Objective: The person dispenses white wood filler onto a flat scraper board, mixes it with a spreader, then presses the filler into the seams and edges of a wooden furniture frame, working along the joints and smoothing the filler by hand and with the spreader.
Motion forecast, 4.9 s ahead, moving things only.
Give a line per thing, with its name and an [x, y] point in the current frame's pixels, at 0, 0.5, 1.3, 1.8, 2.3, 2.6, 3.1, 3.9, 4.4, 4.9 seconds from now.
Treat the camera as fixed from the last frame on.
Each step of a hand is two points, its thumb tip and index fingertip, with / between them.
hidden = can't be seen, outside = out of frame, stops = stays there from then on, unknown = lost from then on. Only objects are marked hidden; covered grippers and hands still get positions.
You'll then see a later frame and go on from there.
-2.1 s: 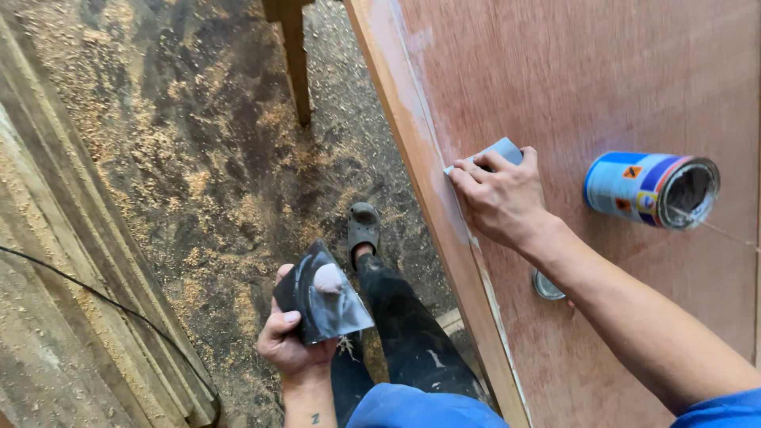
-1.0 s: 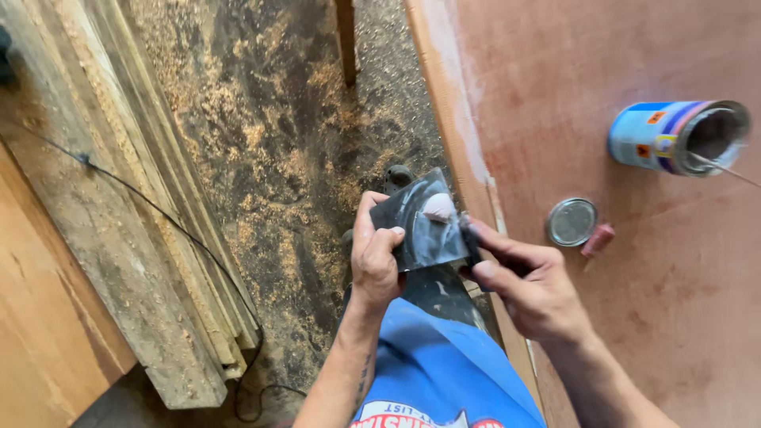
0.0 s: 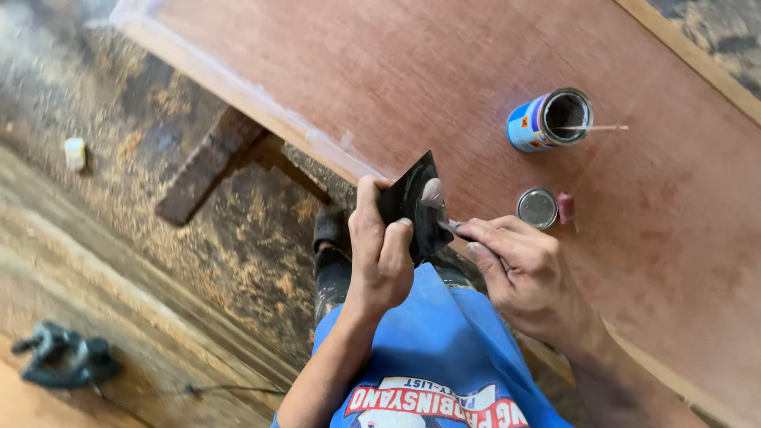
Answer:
large dark metal scraper board: [417, 208] [408, 207] [361, 198] [318, 242] [325, 244] [340, 259] [373, 273] [384, 263] [378, 261] [372, 260]
small metal spreader: [460, 232] [429, 220] [408, 288] [436, 239] [461, 261] [469, 262] [484, 271] [442, 245] [411, 221] [433, 259]
left hand: [399, 219]/[395, 194] [385, 230]/[394, 198] [336, 194]/[348, 176] [304, 233]/[318, 231] [308, 233]/[322, 229] [324, 249]/[339, 242] [363, 259]/[379, 250] [392, 256]/[401, 254] [406, 241]/[413, 247] [383, 255]/[387, 256]
right hand: [471, 246]/[460, 227] [439, 245]/[441, 221] [408, 287]/[409, 281] [408, 240]/[416, 233] [433, 257]/[437, 253] [439, 262]/[446, 256] [448, 270]/[456, 263] [438, 244]/[446, 247] [402, 222]/[413, 224] [427, 260]/[433, 252]

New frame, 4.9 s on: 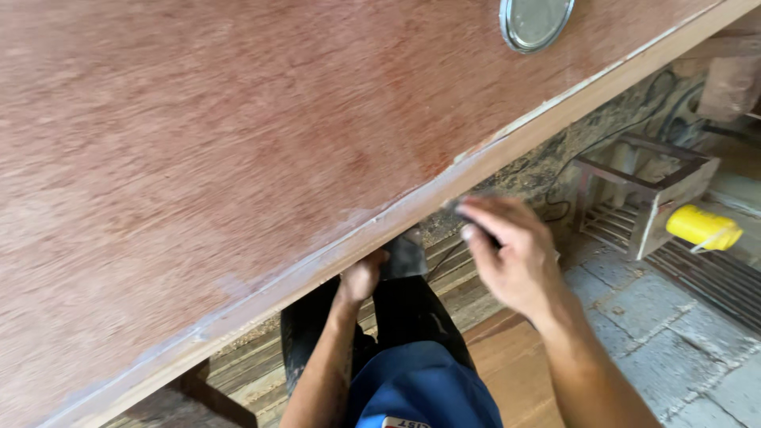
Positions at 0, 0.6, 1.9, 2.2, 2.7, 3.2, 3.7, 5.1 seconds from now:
large dark metal scraper board: [402, 257] [452, 241] [482, 272] [511, 277] [495, 237] [402, 173] [472, 109] [460, 107]
small metal spreader: [467, 218] [526, 134] [524, 255] [528, 267] [511, 305] [528, 129] [567, 108] [619, 78]
left hand: [403, 240]/[404, 230] [448, 236]/[447, 205] [463, 292]/[469, 263] [501, 297]/[505, 261] [477, 253]/[470, 223] [378, 204]/[363, 177] [452, 123]/[442, 97] [442, 123]/[433, 97]
right hand: [464, 228]/[456, 206] [487, 172]/[486, 155] [535, 270]/[528, 247] [543, 280]/[532, 260] [525, 300]/[509, 291] [493, 161]/[493, 144] [523, 141]/[521, 126] [615, 96]/[608, 80]

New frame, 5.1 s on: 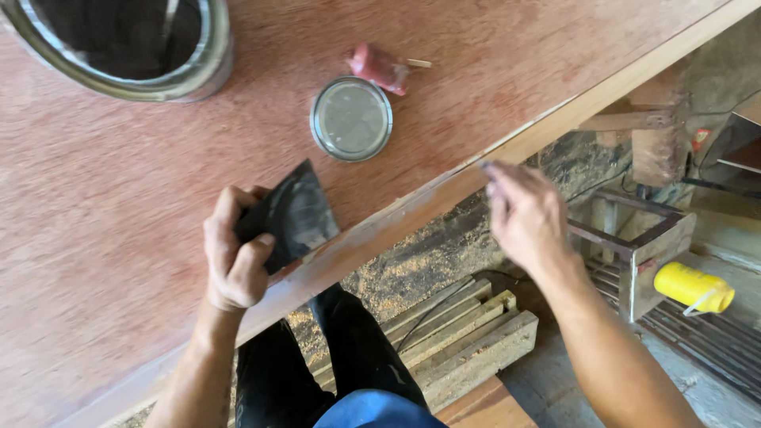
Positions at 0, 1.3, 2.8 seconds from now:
small metal spreader: [489, 170] [341, 286] [468, 185]
left hand: [269, 236]/[260, 211] [252, 243]/[256, 217] [241, 241]/[241, 218]
right hand: [488, 187]/[479, 172] [342, 297]/[339, 282] [467, 197]/[464, 179]

